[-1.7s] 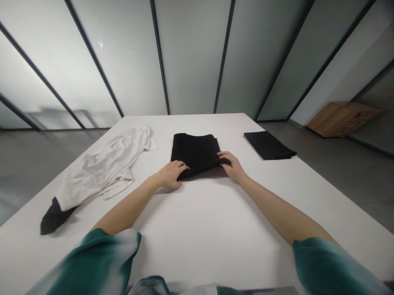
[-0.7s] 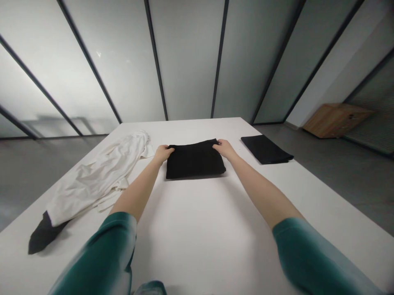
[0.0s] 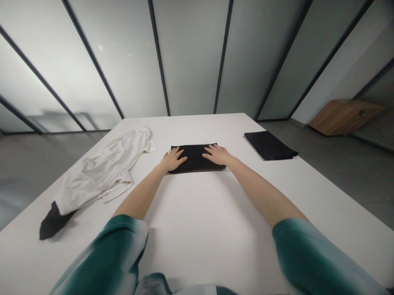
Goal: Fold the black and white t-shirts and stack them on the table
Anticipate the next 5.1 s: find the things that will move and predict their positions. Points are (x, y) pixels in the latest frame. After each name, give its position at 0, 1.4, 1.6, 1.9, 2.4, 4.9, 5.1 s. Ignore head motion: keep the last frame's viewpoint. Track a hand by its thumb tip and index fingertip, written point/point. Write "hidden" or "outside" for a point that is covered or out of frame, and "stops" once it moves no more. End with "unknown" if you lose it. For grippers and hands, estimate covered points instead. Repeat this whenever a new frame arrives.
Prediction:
black t-shirt: (196, 158) (197, 158) (197, 158) (196, 158) hidden (269, 141) (270, 142)
left hand: (186, 158)/(184, 151) (172, 152)/(172, 152) (171, 152)/(171, 153) (172, 152)/(172, 153) (172, 153)/(172, 153) (174, 157)/(175, 154) (174, 157)/(175, 154)
right hand: (200, 155)/(202, 150) (222, 145)/(219, 153) (217, 146)/(219, 154) (214, 149)/(221, 156) unknown

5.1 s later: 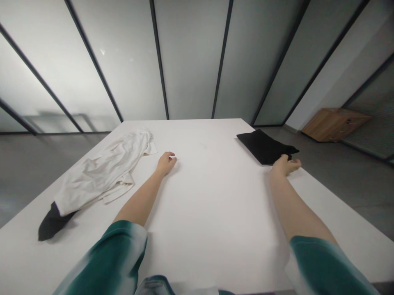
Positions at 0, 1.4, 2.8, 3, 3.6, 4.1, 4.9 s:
white t-shirt: (108, 163) (108, 163) (108, 163) (112, 162) (198, 165) (197, 160) (195, 162)
left hand: (174, 159)/(175, 157) (176, 162)/(176, 159) (157, 153)/(148, 149) (152, 145)/(148, 142) (210, 146)/(208, 153) (185, 147)/(186, 145) (186, 149)/(185, 148)
right hand: (283, 157)/(290, 153) (227, 160)/(224, 159) (226, 160)/(225, 159) (226, 161)/(224, 160) (223, 164)/(222, 154) (227, 158)/(223, 157) (220, 162)/(217, 161)

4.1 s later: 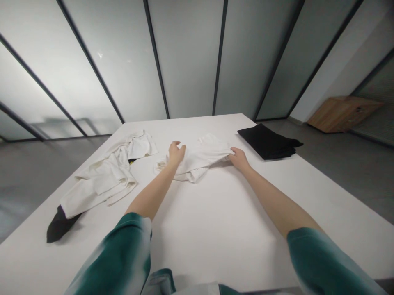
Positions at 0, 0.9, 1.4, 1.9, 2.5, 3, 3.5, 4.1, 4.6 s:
white t-shirt: (197, 159) (195, 161) (204, 159) (209, 168) (196, 152) (198, 152) (195, 154) (198, 154) (199, 158)
left hand: (186, 146)/(186, 144) (186, 148)/(185, 147) (183, 135)/(186, 140) (174, 156)/(174, 154) (188, 153)/(183, 151) (189, 173)/(185, 159) (187, 158)/(188, 160) (185, 157)/(184, 159) (162, 143)/(168, 153)
right hand: (228, 155)/(225, 155) (222, 159)/(218, 158) (241, 136)/(247, 144) (242, 146)/(247, 146) (213, 159)/(210, 157) (202, 173)/(201, 163) (199, 174)/(198, 154) (212, 157)/(208, 154) (240, 138)/(235, 144)

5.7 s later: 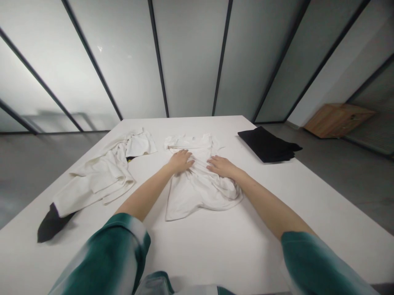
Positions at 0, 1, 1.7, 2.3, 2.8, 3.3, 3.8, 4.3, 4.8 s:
left hand: (191, 160)/(190, 154) (189, 163)/(187, 157) (190, 161)/(186, 155) (190, 163)/(185, 154) (190, 164)/(186, 156) (190, 164)/(186, 156) (182, 156)/(182, 154) (170, 158)/(169, 157) (143, 150)/(141, 148)
right hand: (208, 167)/(207, 161) (213, 160)/(214, 154) (218, 156)/(219, 153) (239, 150)/(241, 148) (235, 143)/(231, 139) (212, 151)/(209, 146) (214, 150)/(213, 149) (231, 147)/(228, 154) (231, 147)/(228, 154)

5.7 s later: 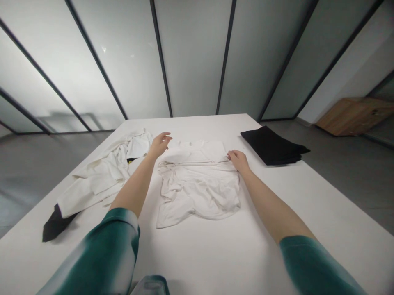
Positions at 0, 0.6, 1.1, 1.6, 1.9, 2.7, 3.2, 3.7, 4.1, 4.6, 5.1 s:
white t-shirt: (198, 178) (198, 182) (200, 175) (199, 172) (197, 163) (198, 162) (196, 161) (198, 163) (199, 161) (198, 153) (200, 156)
left hand: (169, 140)/(171, 135) (168, 145)/(168, 150) (175, 137)/(170, 135) (185, 161)/(176, 154) (185, 152)/(178, 145) (176, 171)/(172, 162) (175, 171)/(172, 163) (176, 171)/(170, 168) (182, 186)/(180, 166) (172, 165)/(174, 167) (178, 171)/(173, 168)

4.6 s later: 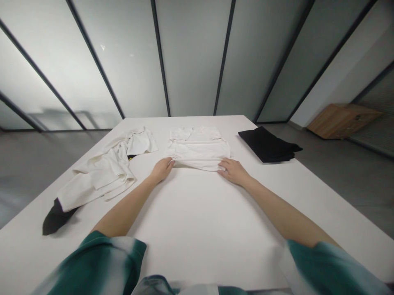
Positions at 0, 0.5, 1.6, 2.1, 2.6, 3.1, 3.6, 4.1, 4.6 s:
white t-shirt: (198, 151) (200, 154) (204, 164) (199, 151) (199, 158) (201, 170) (202, 170) (204, 165) (203, 161)
left hand: (173, 162)/(174, 164) (179, 167)/(174, 165) (152, 171)/(152, 172) (169, 142)/(166, 137) (172, 168)/(172, 164) (175, 149)/(177, 143) (178, 157)/(182, 154) (176, 139)/(172, 142) (169, 140)/(165, 140)
right hand: (219, 171)/(218, 166) (239, 150)/(239, 153) (262, 160)/(262, 157) (229, 132)/(227, 130) (225, 168)/(226, 162) (226, 154)/(221, 148) (227, 146)/(223, 147) (236, 141)/(238, 140) (239, 142)/(242, 142)

